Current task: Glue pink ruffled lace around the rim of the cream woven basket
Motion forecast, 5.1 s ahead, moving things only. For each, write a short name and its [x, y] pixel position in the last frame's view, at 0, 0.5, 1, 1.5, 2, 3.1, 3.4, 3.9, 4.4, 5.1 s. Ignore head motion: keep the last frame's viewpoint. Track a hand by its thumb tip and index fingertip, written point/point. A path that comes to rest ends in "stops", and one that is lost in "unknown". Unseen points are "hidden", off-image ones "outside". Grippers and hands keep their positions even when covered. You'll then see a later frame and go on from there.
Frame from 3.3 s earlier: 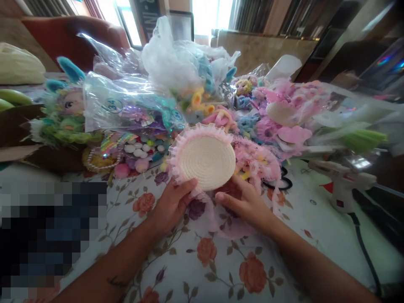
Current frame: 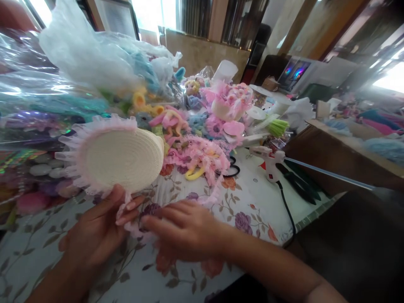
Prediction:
cream woven basket: [122, 160] [130, 161] stops
pink ruffled lace: [129, 223] [162, 226] [153, 227] [128, 229] [131, 238] stops
white hot glue gun: [271, 160] [272, 159] [245, 177] [195, 209] [194, 212] [196, 211] [197, 211] [197, 211] [203, 206] [201, 206]
right hand: [162, 238]/[150, 218] [269, 171]/[274, 167] unknown

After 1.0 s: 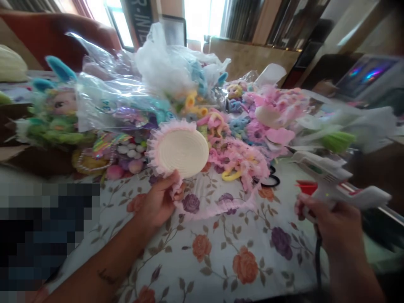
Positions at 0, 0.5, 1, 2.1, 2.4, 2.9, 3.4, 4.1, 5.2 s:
pink ruffled lace: [196, 214] [179, 209] [181, 217] stops
white hot glue gun: [289, 189] [233, 209] [232, 210] [232, 210] [233, 210] [233, 211] [240, 207] stops

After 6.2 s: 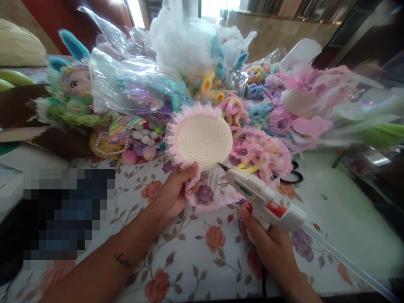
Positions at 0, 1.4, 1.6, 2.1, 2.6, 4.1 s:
cream woven basket: [204, 141] [201, 141] [202, 141] [205, 141] [197, 134] [211, 146]
pink ruffled lace: [200, 207] [217, 205] [218, 205] [213, 208] [202, 183] [212, 179]
white hot glue gun: [266, 202] [383, 180] [359, 177] [367, 180] stops
left hand: [205, 164]/[190, 172] [202, 165]/[190, 177] [202, 165]/[190, 178] [207, 165]/[192, 180] [201, 160]/[196, 162] [204, 170]/[200, 158]
right hand: [242, 208]/[246, 231] [358, 185]/[353, 191] [338, 181]/[335, 184] [306, 200]/[302, 205] [194, 187]/[203, 182] [217, 178]/[225, 185]

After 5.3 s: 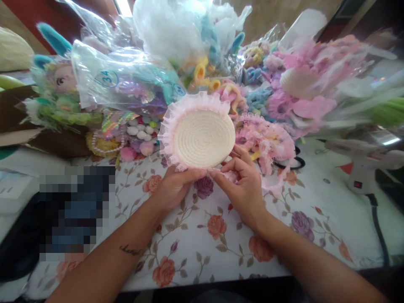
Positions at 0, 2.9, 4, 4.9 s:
cream woven basket: [205, 139] [216, 145] [226, 143] [226, 143]
pink ruffled lace: [207, 171] [210, 180] [214, 175] [208, 169]
left hand: [208, 170]/[206, 152] [212, 175]/[206, 146] [216, 173]/[201, 145] [209, 161]/[209, 164]
right hand: [213, 170]/[222, 177] [215, 179]/[219, 141] [215, 170]/[219, 143] [213, 167]/[224, 141]

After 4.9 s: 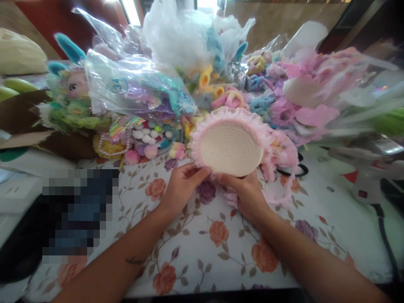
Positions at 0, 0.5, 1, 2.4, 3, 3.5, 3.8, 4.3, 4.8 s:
pink ruffled lace: [211, 174] [209, 175] [212, 173] [214, 173] [210, 179] [211, 181] [212, 179] [212, 180] [209, 183]
left hand: [212, 167]/[212, 169] [210, 166]/[209, 173] [213, 165]/[213, 168] [212, 166]/[213, 169] [210, 167]/[207, 176] [209, 166]/[208, 168] [209, 162]/[208, 165] [212, 165]/[212, 167] [207, 164]/[205, 167]
right hand: [217, 172]/[227, 147] [214, 173]/[223, 151] [217, 170]/[226, 148] [236, 156]/[236, 139] [224, 164]/[228, 145] [235, 157]/[235, 141] [235, 157]/[236, 142] [231, 160]/[229, 151] [229, 162]/[226, 152]

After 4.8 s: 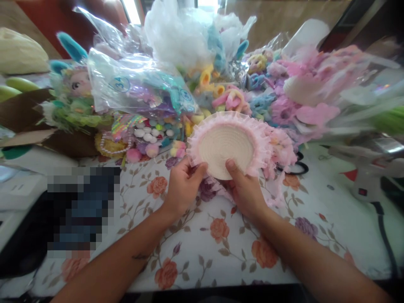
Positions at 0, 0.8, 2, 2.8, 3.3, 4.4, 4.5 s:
cream woven basket: [225, 151] [223, 154] [220, 158] [218, 158] [215, 156] [214, 161] [212, 165]
pink ruffled lace: [210, 180] [208, 182] [205, 185] [204, 186] [201, 184] [202, 187] [200, 191]
left hand: [207, 162]/[206, 165] [200, 160]/[201, 161] [193, 158]/[185, 173] [192, 154]/[184, 166] [190, 151]/[181, 165] [192, 150]/[187, 150] [190, 149]/[184, 160]
right hand: [229, 160]/[226, 150] [227, 162]/[225, 154] [220, 163]/[217, 167] [221, 163]/[224, 162] unknown

